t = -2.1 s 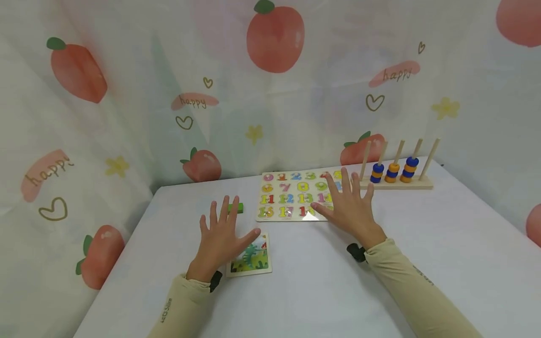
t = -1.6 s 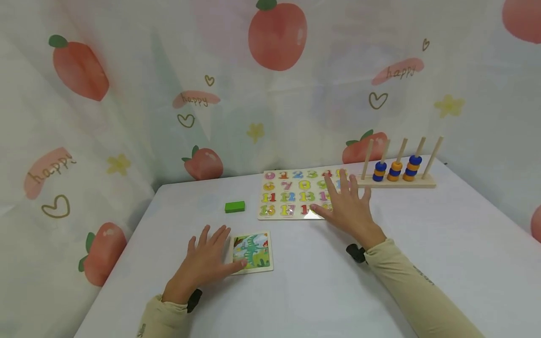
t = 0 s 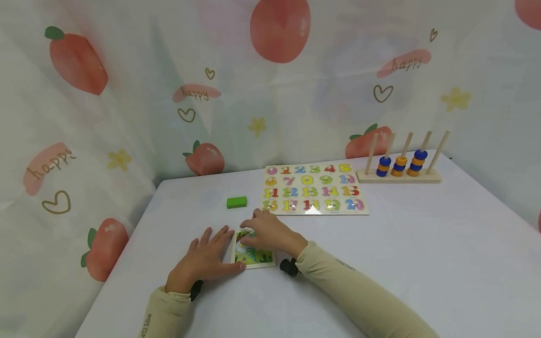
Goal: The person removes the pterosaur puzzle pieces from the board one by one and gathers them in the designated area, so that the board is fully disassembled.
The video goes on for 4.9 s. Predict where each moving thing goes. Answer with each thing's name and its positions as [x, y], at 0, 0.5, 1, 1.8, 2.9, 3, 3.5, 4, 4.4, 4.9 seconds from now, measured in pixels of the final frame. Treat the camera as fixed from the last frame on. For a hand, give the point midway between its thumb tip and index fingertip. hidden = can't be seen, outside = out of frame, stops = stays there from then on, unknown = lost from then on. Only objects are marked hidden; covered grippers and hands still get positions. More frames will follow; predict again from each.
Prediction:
brown and green jigsaw piece: [241, 237] [241, 237] [241, 235] [240, 232] [251, 227] [255, 226] [277, 219] [307, 211] [333, 203] [363, 197]
right hand: [252, 235] [249, 241] [249, 241] [248, 234] [263, 222] [267, 220] [289, 214] [318, 205] [343, 197] [373, 191]

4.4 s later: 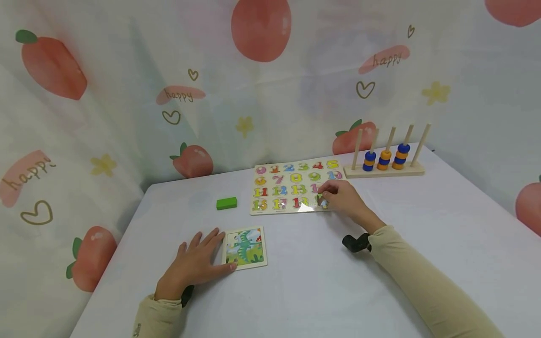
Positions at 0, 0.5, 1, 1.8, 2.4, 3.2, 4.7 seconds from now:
brown and green jigsaw piece: [321, 200] [350, 192] [368, 189] stops
right hand: [331, 194] [360, 186] [378, 183] [381, 183] [361, 178] [313, 191] [247, 232]

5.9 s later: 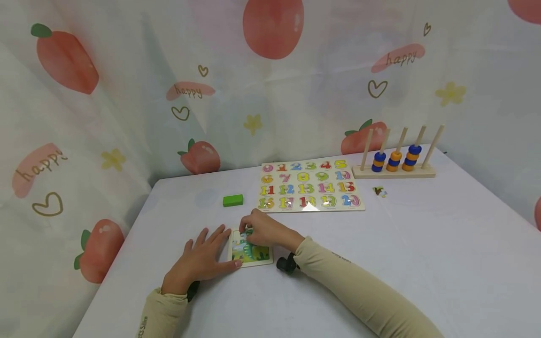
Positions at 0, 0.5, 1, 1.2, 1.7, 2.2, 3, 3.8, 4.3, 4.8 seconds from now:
teal and pale blue jigsaw piece: [249, 232] [248, 232] [248, 230] [249, 230] [250, 232] [251, 231] [268, 220] [307, 205] [334, 197] [358, 192]
right hand: [254, 237] [255, 233] [257, 228] [257, 228] [259, 227] [260, 227] [280, 214] [319, 200] [344, 192] [367, 186]

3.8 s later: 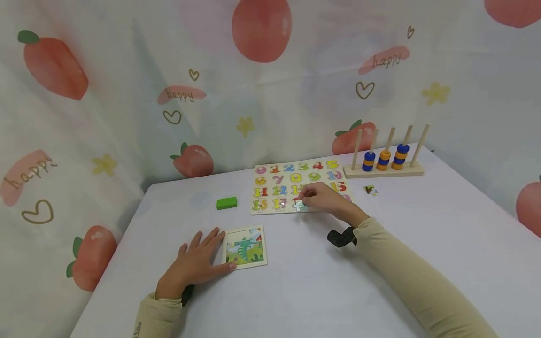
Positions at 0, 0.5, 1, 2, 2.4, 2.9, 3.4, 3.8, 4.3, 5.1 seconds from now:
teal and pale blue jigsaw piece: [299, 205] [325, 197] [348, 191] [378, 186] [383, 186] stops
right hand: [310, 200] [335, 191] [357, 185] [390, 180] [394, 181] [395, 183] [386, 179] [367, 183] [343, 185] [305, 198]

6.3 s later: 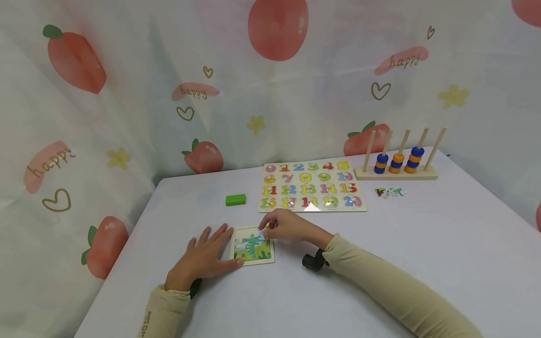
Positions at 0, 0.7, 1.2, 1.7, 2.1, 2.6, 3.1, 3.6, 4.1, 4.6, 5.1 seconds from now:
pale blue and red jigsaw piece: [263, 233] [265, 233] [265, 232] [261, 231] [261, 231] [266, 226] [282, 216] [305, 206] [326, 200] [348, 195] [374, 189]
right hand: [272, 233] [271, 238] [271, 239] [270, 227] [271, 225] [278, 221] [293, 211] [314, 201] [336, 194] [358, 189] [384, 183]

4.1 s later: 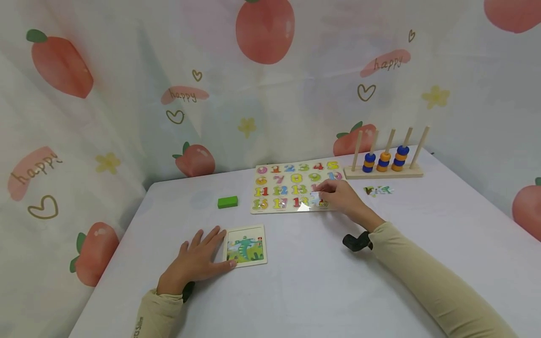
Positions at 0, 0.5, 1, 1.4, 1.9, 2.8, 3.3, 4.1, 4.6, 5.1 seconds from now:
pale blue and red jigsaw piece: [316, 199] [338, 194] [363, 187] [378, 186] [396, 184] [400, 188] stops
right hand: [327, 193] [347, 188] [372, 181] [391, 179] [409, 178] [415, 184] [407, 181] [361, 181] [331, 184] [301, 195]

